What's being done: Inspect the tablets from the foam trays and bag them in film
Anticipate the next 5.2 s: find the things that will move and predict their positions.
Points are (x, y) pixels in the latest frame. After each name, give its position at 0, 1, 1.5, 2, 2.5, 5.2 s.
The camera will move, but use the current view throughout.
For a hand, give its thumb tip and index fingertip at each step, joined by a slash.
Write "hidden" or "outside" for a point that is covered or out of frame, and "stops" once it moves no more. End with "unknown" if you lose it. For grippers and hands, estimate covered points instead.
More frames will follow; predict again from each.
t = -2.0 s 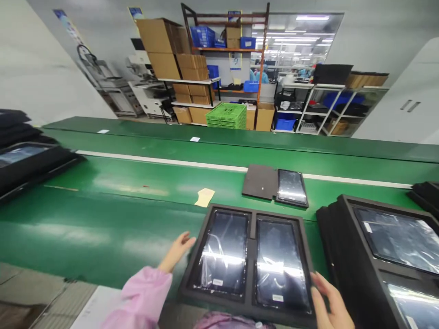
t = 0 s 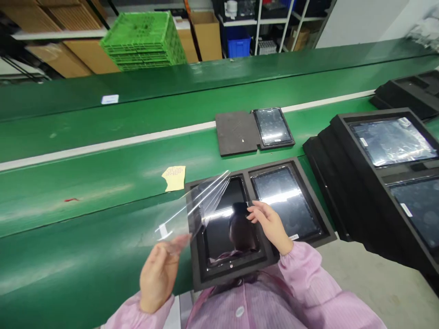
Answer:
clear plastic film: (192, 212) (228, 228) (228, 217) (228, 217) (228, 217) hidden
left hand: (167, 247)/(172, 253) (227, 231)/(223, 221) (283, 251)/(291, 247) (289, 248)/(296, 241) (287, 234)/(284, 238) unknown
right hand: (257, 208)/(253, 203) (302, 230)/(296, 217) (329, 219)/(320, 210) (334, 221)/(325, 211) (334, 221)/(326, 211) unknown

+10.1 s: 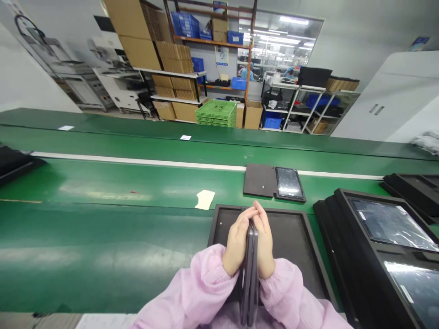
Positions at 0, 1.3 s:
black tablet: (247, 272) (244, 247)
black tablet: (253, 272) (250, 247)
left hand: (246, 215)/(258, 211) (236, 229)/(236, 211)
right hand: (255, 213)/(255, 202) (250, 230)/(249, 213)

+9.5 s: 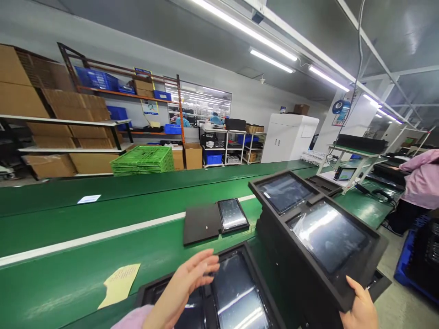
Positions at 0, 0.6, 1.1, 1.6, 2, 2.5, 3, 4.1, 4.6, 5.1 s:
black foam tray: (310, 222) (310, 231) stops
black tablet: (285, 193) (294, 211) stops
black tablet: (329, 235) (325, 253) stops
clear plastic film: (182, 309) (182, 309) (182, 309) (182, 309) (160, 307) (168, 321) outside (186, 318) stops
clear plastic film: (239, 297) (239, 297) (239, 297) (239, 297) (239, 297) (239, 297) (239, 297) (239, 297) (242, 314) (237, 305)
left hand: (208, 258)/(212, 250) outside outside outside outside outside outside outside/(242, 326) (223, 324)/(208, 308) (219, 312)/(207, 293)

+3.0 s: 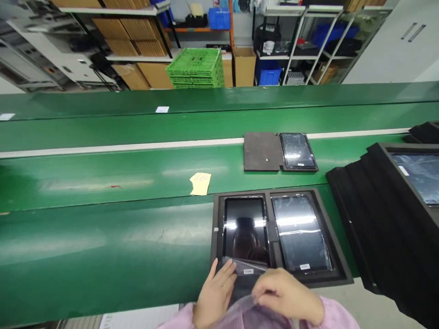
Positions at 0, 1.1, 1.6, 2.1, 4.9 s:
black tablet: (246, 233) (246, 233) (246, 233) (246, 233) (236, 238)
black tablet: (301, 233) (301, 233) (301, 233) (301, 233) (225, 224)
clear plastic film: (250, 288) (259, 237) (259, 237) (259, 237) hidden
clear plastic film: (301, 233) (301, 233) (307, 252) (300, 241) hidden
left hand: (230, 286)/(238, 277) (291, 271)/(303, 256) (287, 249)/(271, 229) (282, 238)/(269, 218) unknown
right hand: (257, 299)/(250, 307) (307, 202)/(305, 197) (330, 266)/(330, 272) (335, 270)/(323, 250) (255, 265)/(261, 255)

